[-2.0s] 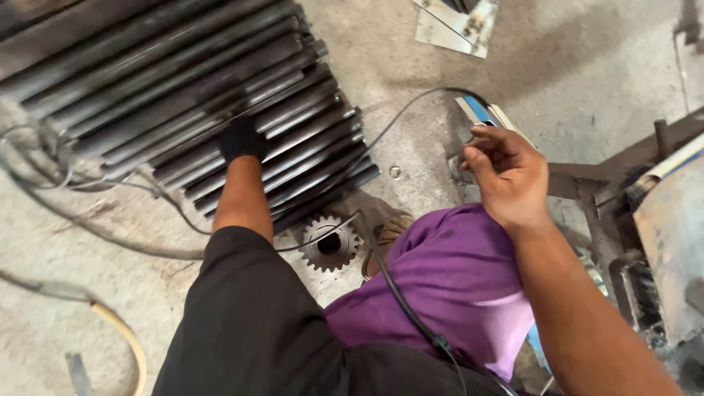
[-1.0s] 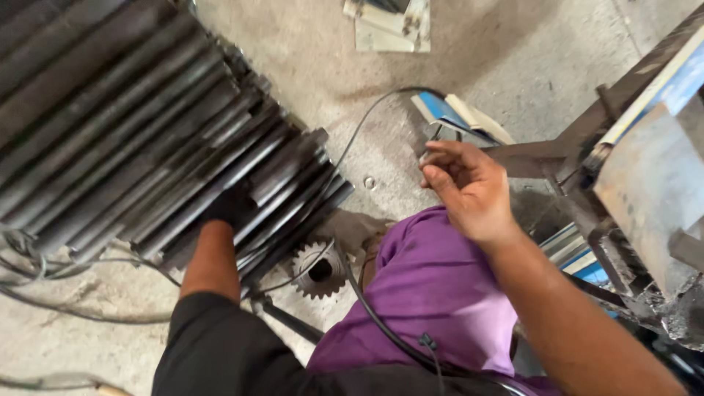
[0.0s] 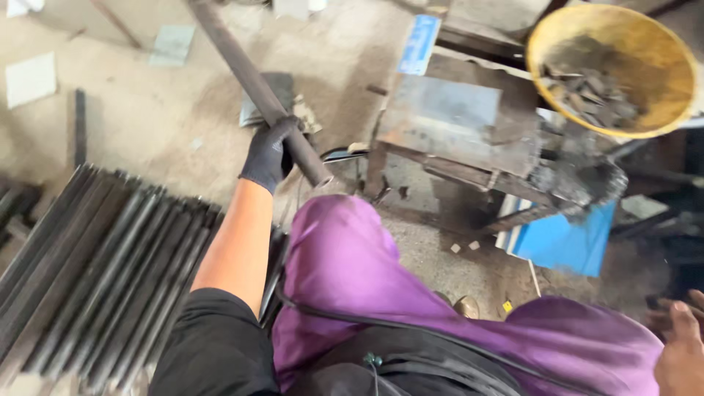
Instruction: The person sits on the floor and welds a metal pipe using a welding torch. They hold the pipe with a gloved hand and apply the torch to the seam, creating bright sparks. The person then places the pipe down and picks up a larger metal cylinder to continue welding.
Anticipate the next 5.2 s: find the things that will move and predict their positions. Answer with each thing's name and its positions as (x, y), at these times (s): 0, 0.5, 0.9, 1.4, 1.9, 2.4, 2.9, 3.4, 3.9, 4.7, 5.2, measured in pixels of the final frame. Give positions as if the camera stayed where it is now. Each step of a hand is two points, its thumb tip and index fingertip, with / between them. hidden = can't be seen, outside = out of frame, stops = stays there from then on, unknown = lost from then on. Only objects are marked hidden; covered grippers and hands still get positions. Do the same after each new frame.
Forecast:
dark steel pipe: (257, 88) (292, 42) (293, 74) (286, 81) (294, 81) (297, 64) (323, 61) (339, 74) (364, 90) stops
welding electrode holder with rod and cable: hidden hidden outside (625, 202) (449, 165) (588, 182) (603, 190) (586, 185) (589, 189) (577, 188) (565, 187)
left hand: (292, 119)/(294, 115) (343, 98)/(332, 87) (345, 101)/(334, 88) (349, 99)/(331, 83) (353, 103)/(332, 79) (359, 88)/(332, 69) (389, 99)/(345, 70) (393, 104)/(347, 74) (397, 103)/(352, 68) (395, 107)/(348, 78) (394, 109)/(348, 77)
right hand: (685, 306)/(691, 293) (584, 391)/(551, 380) outside (673, 224)/(623, 198) (480, 165)/(448, 159) (605, 183)/(598, 169) (548, 199)/(605, 179) (533, 197)/(592, 171) (531, 206)/(589, 181) (521, 202)/(579, 176) (513, 200)/(570, 174)

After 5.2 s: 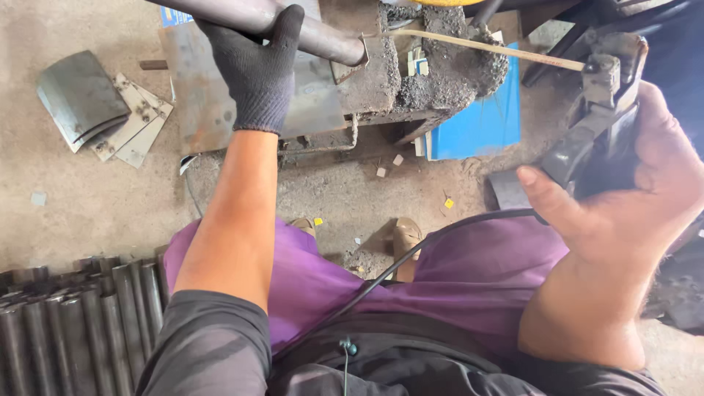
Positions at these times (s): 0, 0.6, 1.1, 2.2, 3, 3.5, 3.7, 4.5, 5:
dark steel pipe: (240, 13) (253, 13) (257, 9) (267, 9) (266, 9) (267, 8) stops
welding electrode holder with rod and cable: (588, 126) (611, 110) (617, 112) (554, 152) (530, 176) (575, 151) (611, 151) (571, 149) (584, 142)
left hand: (292, 19)/outside (305, 11)/outside (305, 7)/outside (311, 7)/outside (309, 6)/outside (309, 6)/outside (313, 5)/outside stops
right hand: (514, 170)/(589, 93) (536, 162)/(597, 103) (544, 168)/(611, 108) (491, 180)/(578, 111) (485, 217)/(551, 146) (511, 195)/(588, 128) (526, 199)/(607, 137) (508, 197)/(578, 136) (518, 199)/(584, 136)

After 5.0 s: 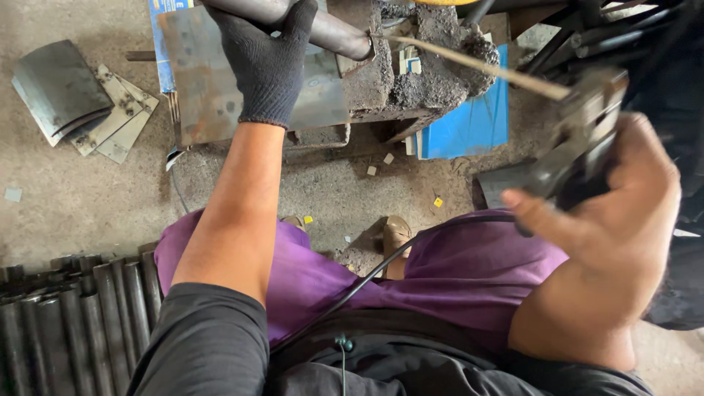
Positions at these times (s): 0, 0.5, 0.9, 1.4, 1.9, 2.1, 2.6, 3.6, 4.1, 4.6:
dark steel pipe: (266, 9) (254, 3) (275, 8) (300, 15) (287, 6) (288, 7) outside (273, 3) (271, 0) hidden
welding electrode holder with rod and cable: (572, 143) (520, 207) (587, 162) (511, 211) (522, 207) (520, 208) (512, 214) (530, 210) (524, 206) (531, 206)
left hand: (308, 6)/outside (314, 11)/outside (317, 13)/outside (321, 0)/outside stops
right hand: (511, 198)/(572, 137) (474, 231)/(529, 178) (529, 189)/(566, 156) (461, 218)/(524, 175) (472, 221)/(528, 186) (471, 222)/(530, 187) (465, 225)/(520, 186) (477, 226)/(535, 184) (476, 221)/(527, 183) (477, 224)/(534, 184)

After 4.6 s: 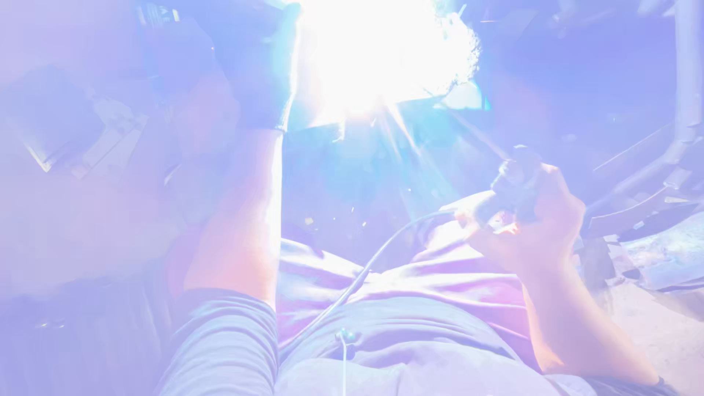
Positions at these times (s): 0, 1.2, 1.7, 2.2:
dark steel pipe: hidden (235, 14) (242, 12) outside
welding electrode holder with rod and cable: (512, 189) (510, 191) (564, 182) (510, 215)
left hand: (295, 12)/outside (297, 13)/outside (297, 11)/outside (311, 5)/outside
right hand: (463, 212)/(512, 168) (466, 210)/(512, 163) (495, 198)/(551, 165) (468, 236)/(522, 179)

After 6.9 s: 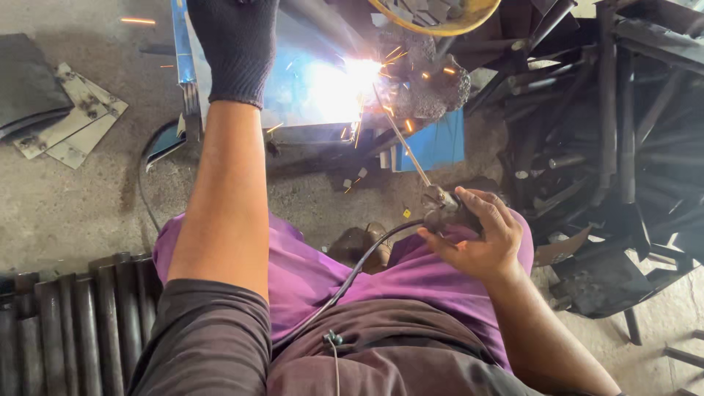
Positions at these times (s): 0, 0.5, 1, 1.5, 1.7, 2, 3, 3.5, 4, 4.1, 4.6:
welding electrode holder with rod and cable: (443, 211) (477, 219) (470, 178) (463, 165) (466, 158) (453, 155) (393, 169) (393, 167) (393, 162) (396, 165) (391, 162)
rectangular grey steel plate: (280, 72) (280, 72) (267, 69) (251, 66) outside outside (313, 0) (310, 6) (308, 12) (308, 14) (306, 7)
right hand: (424, 228)/(460, 190) (454, 231)/(502, 195) (496, 173)/(472, 162) (483, 159)/(460, 149) (462, 163)/(459, 145) (421, 185)/(456, 136) (366, 192)/(407, 138) (366, 195)/(408, 139) (364, 188)/(396, 137) (366, 192)/(414, 139) (361, 193)/(402, 138)

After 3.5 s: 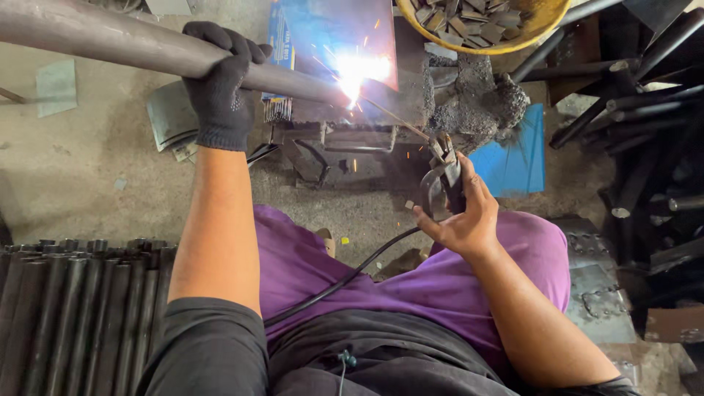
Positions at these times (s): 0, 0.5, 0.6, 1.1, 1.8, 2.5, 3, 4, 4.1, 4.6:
dark steel pipe: (176, 54) (175, 49) (173, 48) (183, 40) (184, 42) (194, 38) (204, 36) (213, 39) (215, 39) (223, 39)
welding electrode holder with rod and cable: (445, 180) (449, 175) (450, 178) (444, 175) (447, 176) (440, 174) (442, 171) (439, 171) (438, 170) (441, 165)
left hand: (246, 61)/(221, 41) (243, 58)/(219, 38) (242, 56)/(218, 37) (247, 44)/(222, 32) (242, 47)/(218, 33) (246, 44)/(221, 28) (252, 40)/(230, 25) (253, 38)/(244, 31) (255, 39)/(245, 31) (257, 39)/(248, 25)

